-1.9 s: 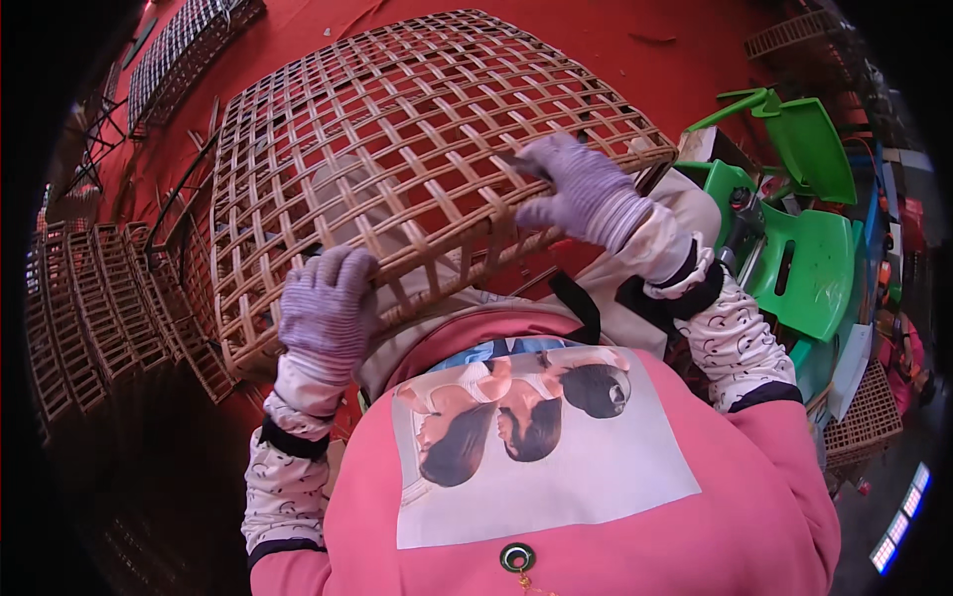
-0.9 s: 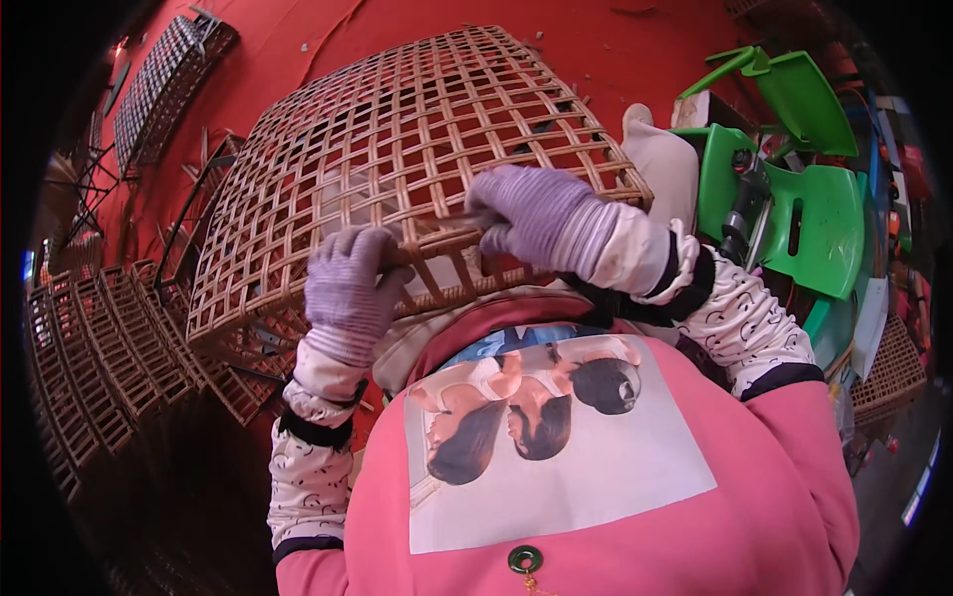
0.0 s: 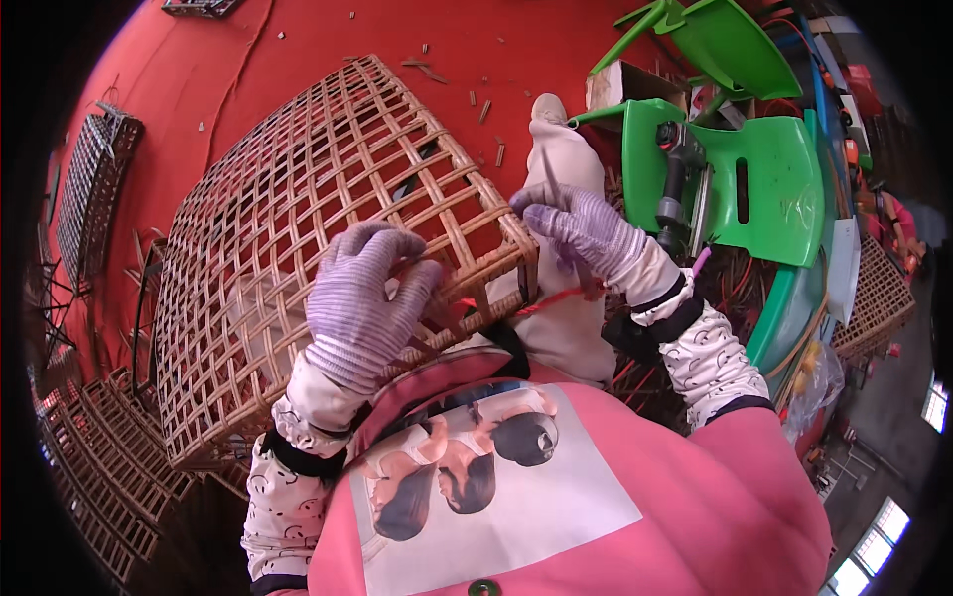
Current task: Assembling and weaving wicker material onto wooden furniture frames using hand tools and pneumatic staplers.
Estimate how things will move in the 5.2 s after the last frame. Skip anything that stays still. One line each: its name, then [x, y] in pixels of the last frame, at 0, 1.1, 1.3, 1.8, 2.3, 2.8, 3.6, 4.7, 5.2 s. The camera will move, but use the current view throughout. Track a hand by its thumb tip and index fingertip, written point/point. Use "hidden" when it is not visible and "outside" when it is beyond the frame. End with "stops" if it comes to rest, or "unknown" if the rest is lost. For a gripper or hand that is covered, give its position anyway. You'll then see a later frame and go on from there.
finished woven wicker lattice panel: [313, 238] [323, 255] [323, 252] [320, 241] [299, 217] [308, 231] [282, 222] [288, 225] [175, 172]
small metal snips: [552, 182] [491, 298] [470, 313] [554, 216] [566, 223] [579, 240] [495, 172] hidden hidden
left hand: [433, 282]/[421, 259] [442, 286]/[445, 227] [443, 285]/[443, 232] [477, 279]/[458, 253] [436, 276]/[411, 238] [443, 307]/[412, 246] [386, 273]/[369, 225] [246, 418]/[252, 397] [115, 335]/[123, 321]
right hand: [525, 216]/[523, 214] [483, 310]/[471, 335] [475, 316]/[472, 347] [527, 230]/[522, 225] [539, 245]/[529, 243] [536, 248]/[538, 233] [470, 196]/[469, 164] [721, 182]/[727, 180] [600, 112]/[619, 61]

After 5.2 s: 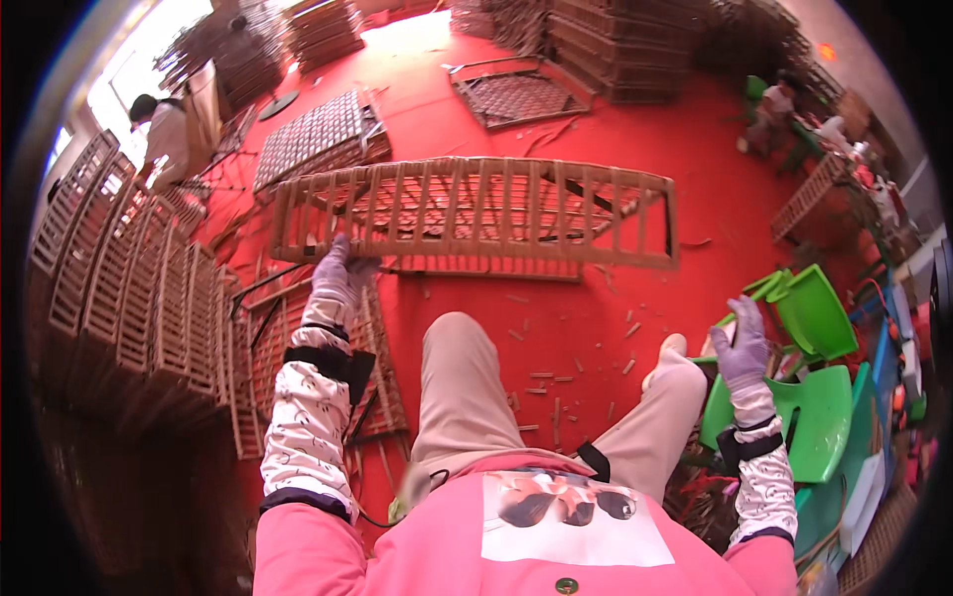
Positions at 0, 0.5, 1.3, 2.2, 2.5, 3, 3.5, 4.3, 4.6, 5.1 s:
finished woven wicker lattice panel: [469, 213] [495, 190] [479, 211] [548, 201] [581, 230] [586, 260] [587, 230] [534, 85] [523, 75] [519, 81]
left hand: [337, 241]/[350, 243] [363, 188]/[375, 196] [275, 202]/[283, 213] [595, 307]/[587, 306] [618, 350]/[614, 352] [447, 273]/[440, 286] [429, 234]/[424, 265] [395, 103]/[390, 138] [410, 98]/[409, 125] [441, 98]/[439, 114]
right hand: [716, 333]/[734, 304] [704, 315]/[719, 290] [645, 234]/[627, 242] [562, 273]/[596, 248] [642, 296]/[646, 301] [695, 343]/[694, 345] [728, 301]/[717, 324] [644, 86]/[648, 103] [612, 69]/[617, 82] [591, 79]/[594, 89]

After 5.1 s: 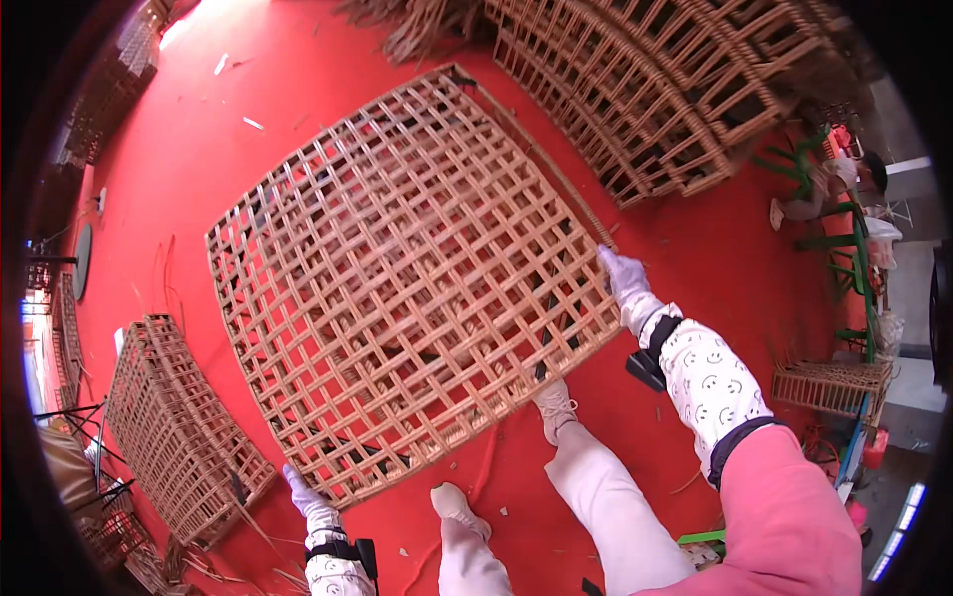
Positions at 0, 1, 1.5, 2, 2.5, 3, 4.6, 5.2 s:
finished woven wicker lattice panel: [405, 276] [412, 246] stops
left hand: [283, 462]/[297, 461] [351, 438]/[342, 438] [425, 595]/outside outside outside outside outside outside
right hand: [600, 247]/[602, 275] [573, 271]/[581, 247] [524, 383]/[525, 377] [548, 449]/[542, 443] [666, 583]/[661, 576] outside outside outside

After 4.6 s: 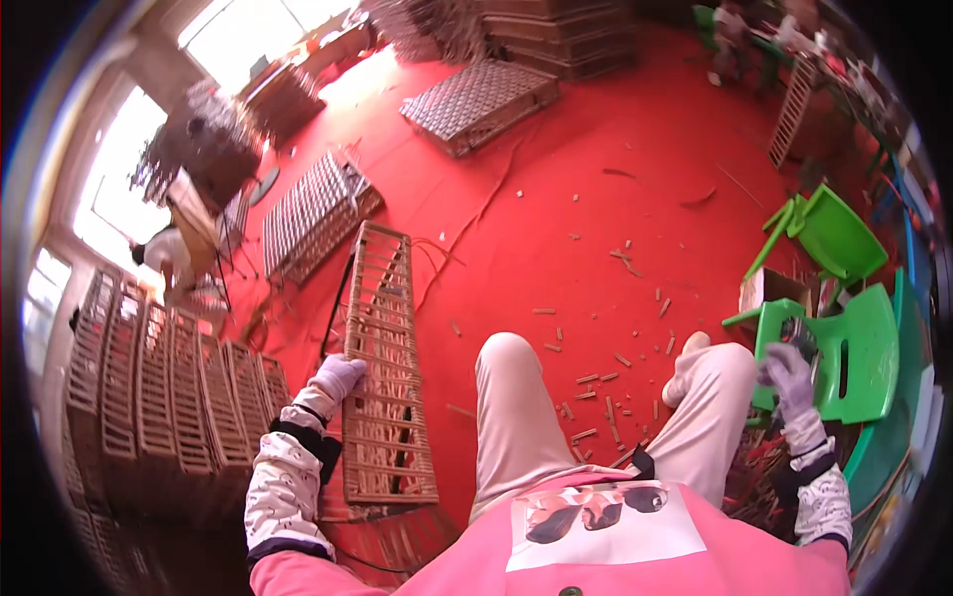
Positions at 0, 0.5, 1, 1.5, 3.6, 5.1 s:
partly woven frame with loose wicker strands: [380, 372] [501, 347] [479, 346] [481, 312] [583, 292] [446, 358]
left hand: [365, 362]/[364, 372] [507, 366]/[486, 367] [470, 449]/[447, 430] [416, 426]/[398, 416] [525, 349]/[512, 331] [317, 271]/[318, 241]
right hand: [767, 372]/[763, 362] [650, 272]/[641, 274] [621, 323]/[621, 335] [510, 172]/[513, 187] [708, 324]/[711, 317] [778, 427]/[774, 415]

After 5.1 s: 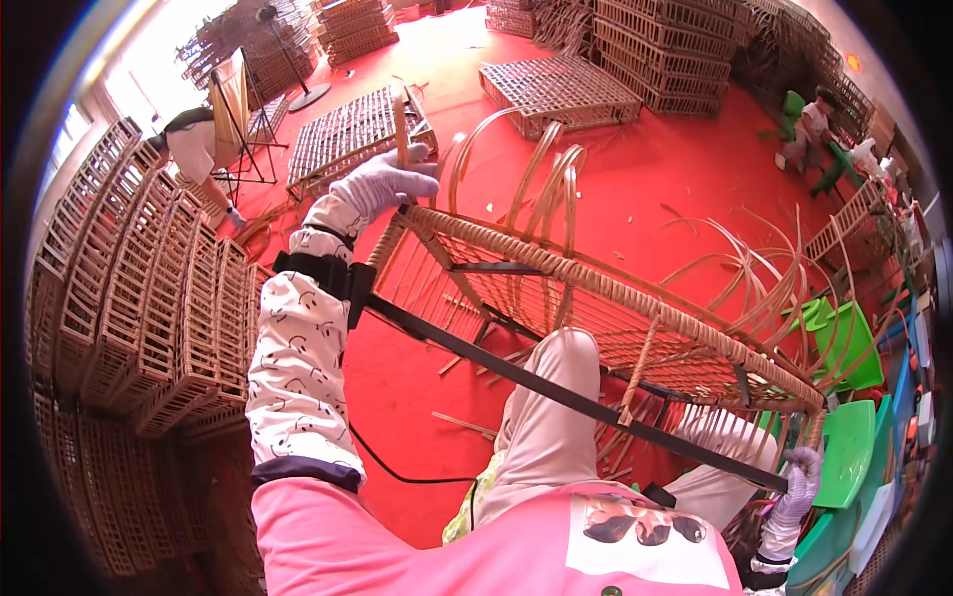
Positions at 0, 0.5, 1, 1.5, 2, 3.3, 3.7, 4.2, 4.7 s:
partly woven frame with loose wicker strands: [588, 328] [607, 347] [617, 363] [631, 366] [681, 376] [717, 382] [728, 387] [742, 377] [758, 383]
left hand: [432, 182]/[432, 153] [444, 200]/[424, 168] [486, 205]/[472, 168] [530, 232]/[513, 190] [704, 286]/[680, 253] [631, 230]/[639, 140] [737, 309]/[728, 282] [763, 333]/[761, 331] [739, 329]/[734, 320]
right hand: [795, 468]/[793, 458] [790, 472]/[790, 465] [787, 473]/[787, 461] [784, 471]/[787, 459] [785, 473]/[787, 461] [788, 462]/[793, 451] [783, 465]/[788, 453] [778, 448]/[784, 439] [780, 454]/[788, 442]

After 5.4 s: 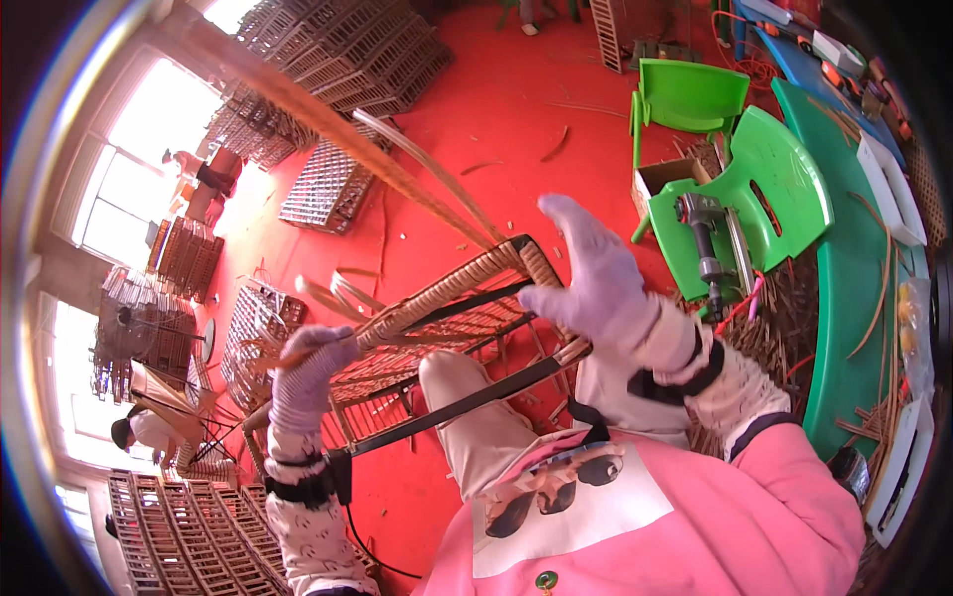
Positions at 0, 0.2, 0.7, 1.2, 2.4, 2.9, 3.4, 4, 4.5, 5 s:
partly woven frame with loose wicker strands: [424, 343] [394, 359] [359, 373] [357, 362] [424, 326] [425, 327] [418, 347] [511, 287] [491, 289] [497, 273]
left hand: [332, 344]/[336, 337] [341, 371]/[362, 367] [472, 385]/[456, 354] [472, 236]/[437, 191] [402, 303]/[392, 273] [363, 330]/[361, 339] [541, 308]/[541, 287] [470, 252]/[471, 246] [469, 250]/[469, 247] [459, 277]/[455, 273]
right hand: [539, 281]/[553, 205] [477, 255]/[475, 235] [528, 253]/[531, 243] [547, 327]/[542, 311] [658, 229]/[642, 215] [605, 256]/[589, 236] [524, 247]/[486, 230] [748, 321]/[759, 308] [829, 298]/[833, 290] [745, 260]/[761, 267]

